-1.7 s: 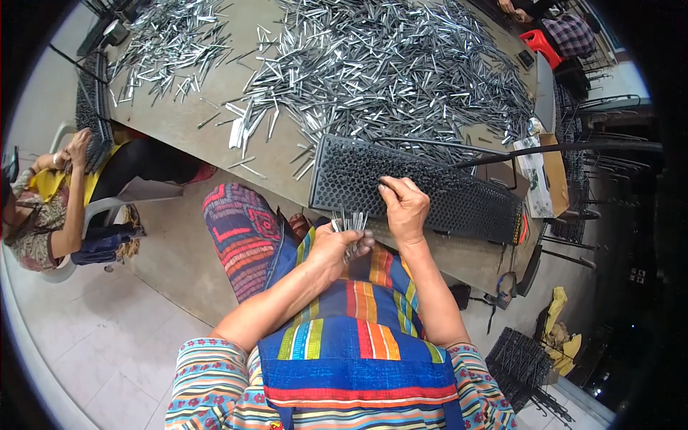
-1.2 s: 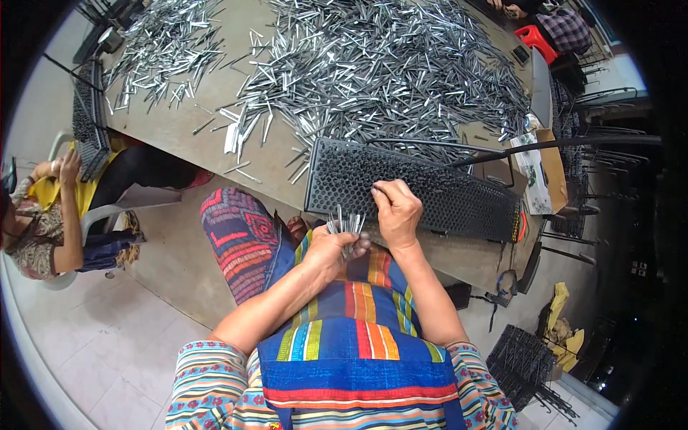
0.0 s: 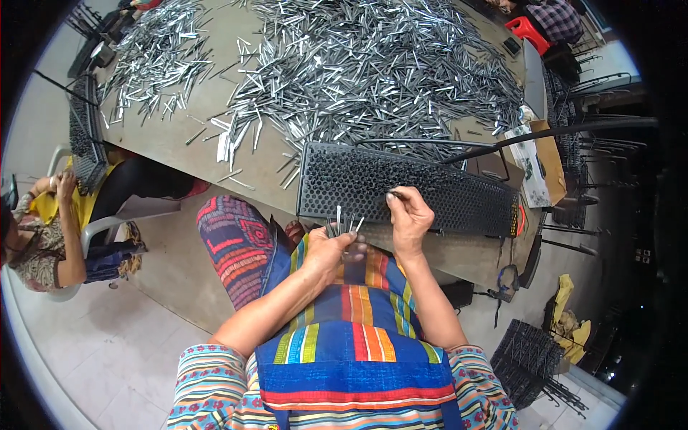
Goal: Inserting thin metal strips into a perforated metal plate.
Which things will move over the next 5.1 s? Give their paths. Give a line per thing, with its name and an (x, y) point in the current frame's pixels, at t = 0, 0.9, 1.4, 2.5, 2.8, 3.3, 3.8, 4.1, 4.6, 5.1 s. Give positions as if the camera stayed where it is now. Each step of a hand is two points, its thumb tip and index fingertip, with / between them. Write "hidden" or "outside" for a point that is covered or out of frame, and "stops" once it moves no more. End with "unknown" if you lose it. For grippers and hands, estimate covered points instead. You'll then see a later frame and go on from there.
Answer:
bundle of thin metal strips: (343, 229) (349, 228) (352, 229) (351, 264) (344, 252) (332, 244) (305, 234) stops
thin metal strip: (394, 195) (379, 194) hidden hidden hidden hidden hidden hidden hidden hidden
thin metal strip: hidden (366, 222) (374, 224) (399, 193) (395, 194) hidden hidden hidden hidden hidden
thin metal strip: hidden hidden hidden hidden hidden (347, 230) (339, 187) (323, 187) (322, 183) (314, 186)
left hand: (354, 236)/(356, 230) (360, 235)/(362, 229) (366, 236)/(370, 232) (360, 275)/(366, 274) (352, 260)/(358, 258) (347, 246)/(354, 250) (315, 234)/(323, 234) stops
right hand: (389, 198)/(390, 197) (381, 195)/(381, 190) (376, 219)/(376, 217) (400, 194)/(400, 190) (395, 197)/(396, 192) (346, 239)/(345, 239) (334, 191)/(334, 189) (321, 190)/(321, 184) (321, 188)/(320, 182) (315, 188)/(315, 181)

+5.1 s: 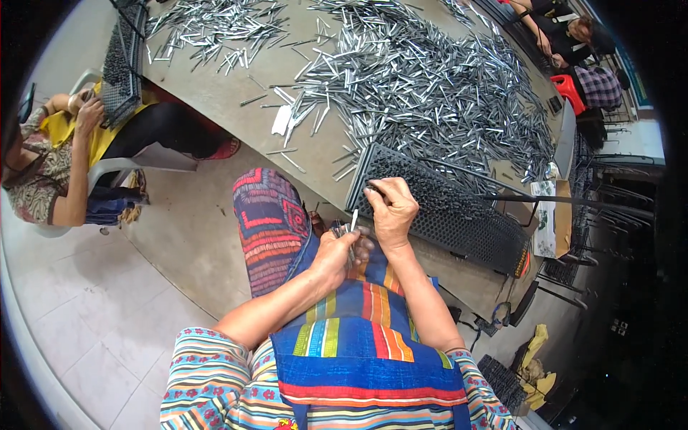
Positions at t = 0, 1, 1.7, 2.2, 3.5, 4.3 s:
bundle of thin metal strips: (346, 230) (348, 226) (353, 234) (346, 268) (356, 232) (356, 248)
thin metal strip: hidden hidden (371, 224) (385, 224) (385, 196) (403, 197)
left hand: (357, 231)/(366, 234) (363, 228)/(367, 228) (367, 235)/(370, 240) (354, 273)/(357, 269) (365, 235)/(364, 230) (367, 255)/(372, 251)
right hand: (372, 190)/(375, 183) (372, 214)/(370, 212) (370, 223)/(371, 219) (391, 218)/(393, 217) (386, 199)/(386, 194) (405, 197)/(407, 197)

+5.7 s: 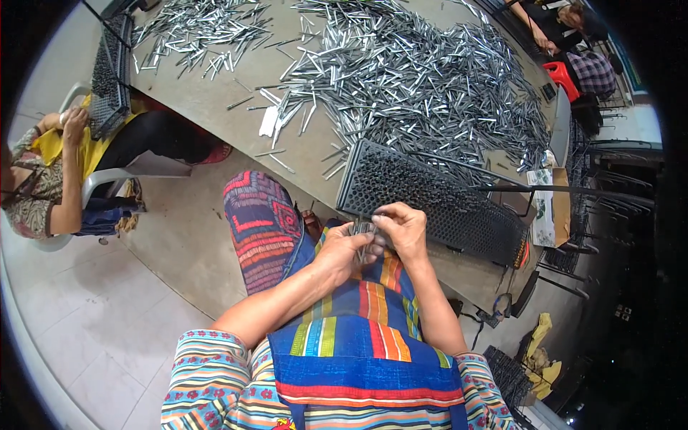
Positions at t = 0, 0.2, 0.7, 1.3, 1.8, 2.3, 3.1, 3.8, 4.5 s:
bundle of thin metal strips: (361, 234) (362, 230) (363, 228) (369, 229) (368, 229) (372, 226) (377, 225) (379, 234) (378, 233)
thin metal strip: (375, 220) (394, 207) (401, 192) hidden hidden hidden hidden hidden hidden
thin metal strip: hidden hidden hidden (380, 225) (415, 204) (407, 200) hidden hidden hidden
thin metal strip: hidden hidden hidden hidden hidden hidden (390, 221) (395, 227) (415, 204)
left hand: (372, 234)/(374, 229) (371, 235)/(375, 229) (371, 235)/(372, 227) (380, 236)/(381, 231) (373, 238)/(376, 232) (377, 235)/(379, 228) (382, 234)/(385, 229) (388, 240)/(392, 242) (379, 242)/(384, 238)
right hand: (378, 217)/(380, 214) (395, 207)/(396, 205) (402, 194)/(407, 191) (382, 230)/(385, 224) (413, 205)/(417, 204) (407, 200)/(411, 198) (397, 216)/(398, 214) (393, 230)/(396, 228) (412, 207)/(416, 202)

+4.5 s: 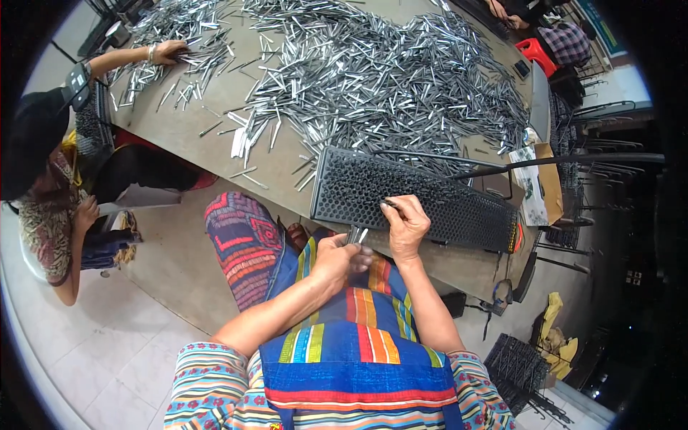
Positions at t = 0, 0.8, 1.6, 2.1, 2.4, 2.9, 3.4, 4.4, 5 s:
bundle of thin metal strips: (356, 236) (368, 240) (362, 237) (371, 239) (372, 235) (378, 242) (375, 238) (314, 230) (304, 230)
thin metal strip: hidden (377, 233) (405, 211) (395, 208) hidden hidden hidden hidden hidden
thin metal strip: hidden hidden hidden hidden hidden (386, 237) (407, 206) hidden hidden
thin metal strip: hidden hidden hidden hidden hidden hidden hidden (358, 215) (339, 204)
left hand: (358, 245)/(363, 241) (373, 245)/(379, 242) (369, 242)/(371, 241) (374, 243)/(378, 243) (376, 237)/(380, 240) (385, 245)/(390, 249) (380, 242)/(388, 244) (324, 232)/(336, 240) (312, 230)/(326, 234)
right hand: (386, 207)/(389, 201) (376, 238)/(376, 235) (407, 209)/(409, 207) (397, 210)/(400, 204) (393, 221)/(394, 216) (390, 241)/(389, 237) (410, 208)/(412, 206) (360, 211)/(359, 210) (340, 205)/(339, 200)

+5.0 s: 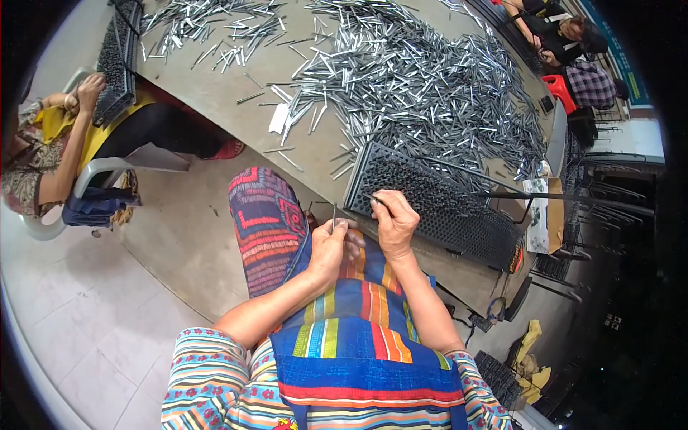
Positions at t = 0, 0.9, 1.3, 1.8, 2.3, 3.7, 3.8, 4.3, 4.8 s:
thin metal strip: hidden (362, 232) (390, 190) hidden hidden hidden hidden hidden hidden
left hand: (342, 220)/(354, 226) (373, 235)/(380, 247) (369, 241)/(371, 242) (328, 204)/(330, 195) (393, 137)/(402, 100) (378, 98)/(375, 70) (379, 101)/(379, 72) (382, 113)/(382, 92) (376, 121)/(380, 100)
right hand: (376, 199)/(376, 195) (370, 217)/(368, 211) (391, 191)/(393, 189) (375, 218)/(378, 210) (385, 261)/(386, 256) (386, 256)/(386, 253) stops

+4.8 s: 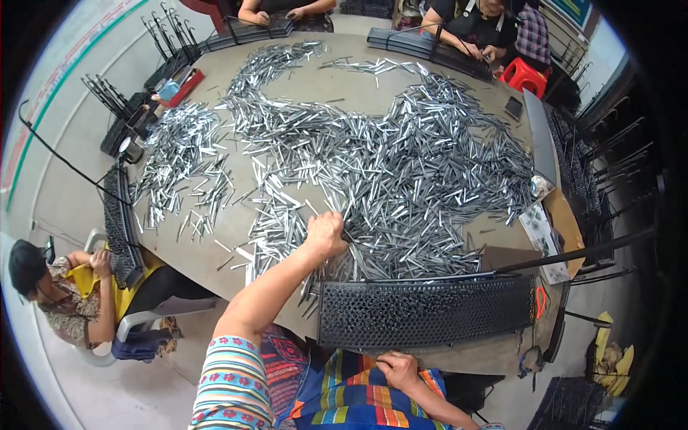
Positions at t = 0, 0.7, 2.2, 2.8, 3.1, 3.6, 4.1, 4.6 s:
handful of thin metal strips: hidden hidden (334, 195) (357, 192) (351, 212) (351, 195) (359, 230) (357, 277)
left hand: (338, 244)/(336, 220) (334, 255)/(333, 218) (346, 191)/(341, 186) (372, 205)/(364, 196) (346, 195)/(340, 192) (370, 206)/(354, 191) (361, 210)/(361, 210) (374, 280)/(375, 268)
right hand: (379, 362)/(380, 359) (376, 364)/(375, 360) (377, 266)/(382, 252) (375, 202)/(366, 197) (370, 202)/(366, 201) (375, 194)/(357, 193) (374, 199)/(368, 212) (380, 199)/(372, 205)

